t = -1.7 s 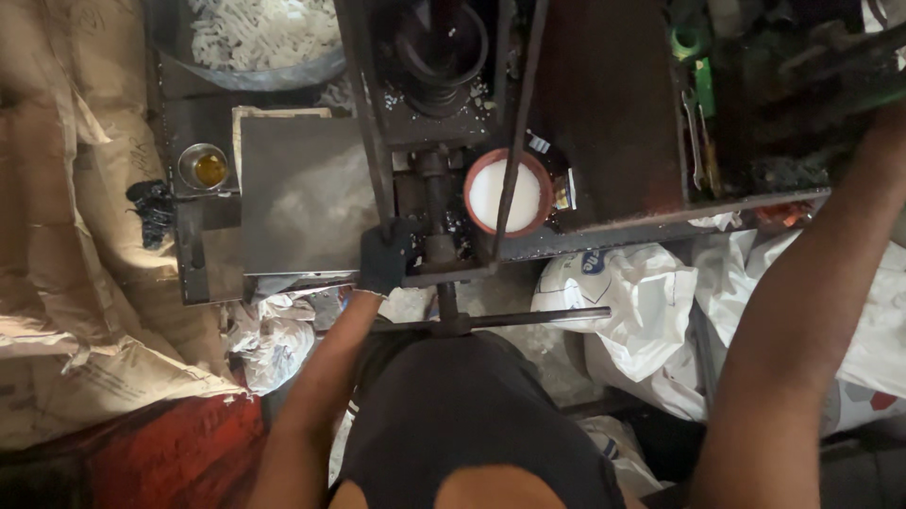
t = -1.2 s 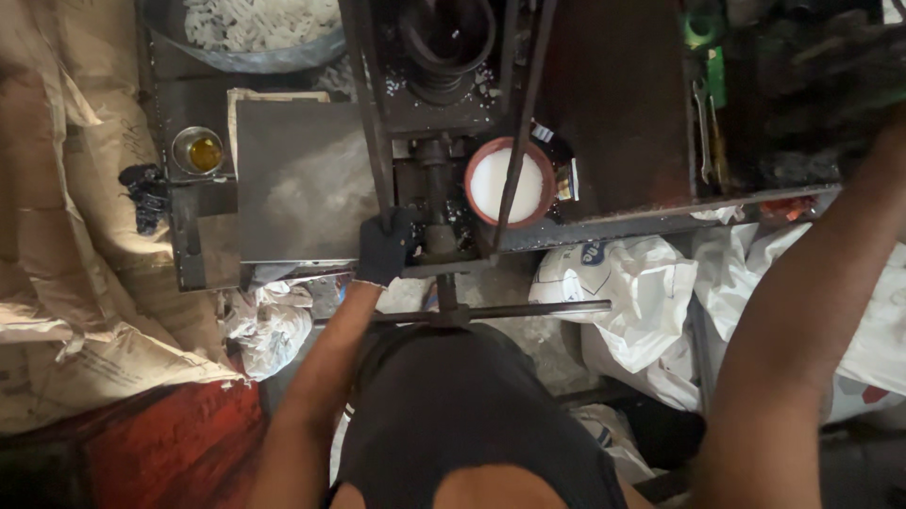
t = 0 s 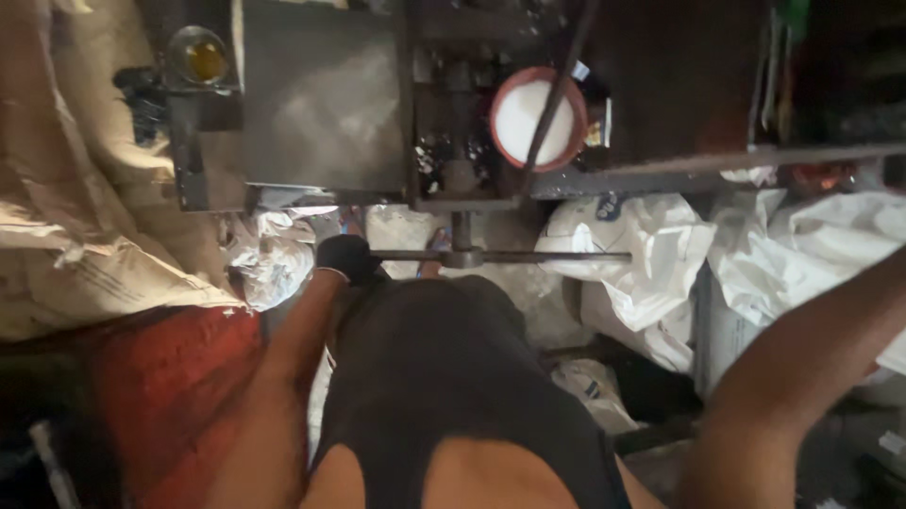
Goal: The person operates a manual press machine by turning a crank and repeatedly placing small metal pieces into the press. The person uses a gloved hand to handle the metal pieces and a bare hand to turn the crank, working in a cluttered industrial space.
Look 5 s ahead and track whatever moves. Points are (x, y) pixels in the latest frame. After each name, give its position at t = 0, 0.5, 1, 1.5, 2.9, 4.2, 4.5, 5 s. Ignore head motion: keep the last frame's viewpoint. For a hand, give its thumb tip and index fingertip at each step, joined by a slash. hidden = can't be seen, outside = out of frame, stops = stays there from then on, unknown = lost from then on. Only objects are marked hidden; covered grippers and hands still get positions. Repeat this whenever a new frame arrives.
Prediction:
metal T-bar crank handle: (464, 257) (481, 262) (485, 269) (487, 261) (472, 265) stops
left hand: (375, 259)/(360, 258) (377, 262)/(368, 262) (388, 260)/(381, 254) (402, 208)/(410, 214) (434, 83)/(420, 53) (335, 129)/(295, 96) (338, 137)/(297, 104) (276, 155)/(287, 162)

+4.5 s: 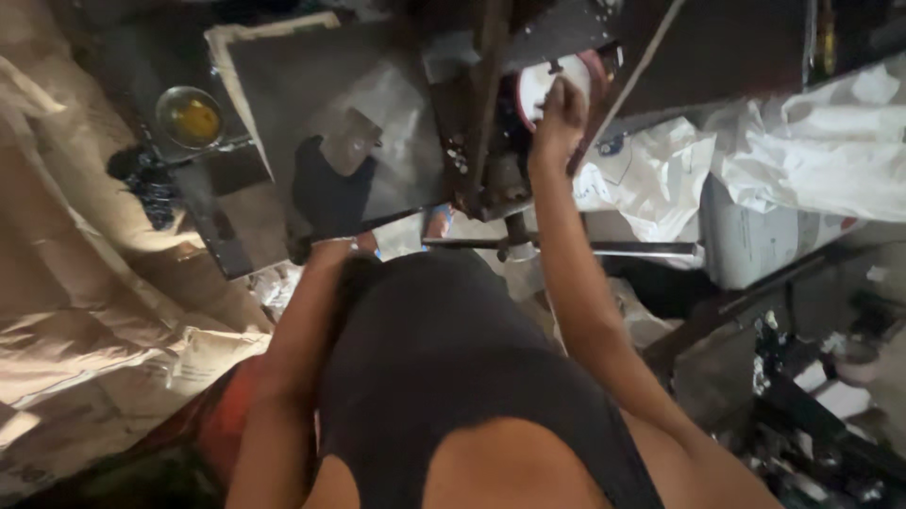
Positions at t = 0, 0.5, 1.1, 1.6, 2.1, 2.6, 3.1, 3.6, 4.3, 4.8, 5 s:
steel mold block with pins: (350, 141) (353, 141) (356, 141) (356, 141) (355, 150) (355, 159) (381, 170) (362, 146) (322, 151) (335, 155) (340, 157)
dark steel mold plate: hidden (377, 162) (402, 174) hidden hidden hidden hidden hidden hidden hidden hidden
small white molded piece: hidden hidden hidden hidden hidden hidden (386, 156) hidden hidden hidden (355, 166)
left hand: (372, 162)/(322, 138) (305, 192)/(316, 195) (401, 198)/(384, 172) (427, 97)/(414, 74) (407, 80)/(404, 69) (378, 194)/(332, 129) (355, 137)/(371, 130) (381, 176)/(372, 109) (330, 147)/(307, 96) (311, 116)/(316, 118) (309, 118)/(311, 112)
right hand: (556, 95)/(560, 86) (349, 184)/(395, 120) (403, 199)/(422, 152) (533, 143)/(537, 141) (529, 146)/(533, 145) (524, 142)/(528, 146) (518, 141)/(522, 144) (511, 148)/(517, 148) (413, 192)/(413, 183) (354, 164)/(353, 166) (367, 172)/(364, 176)

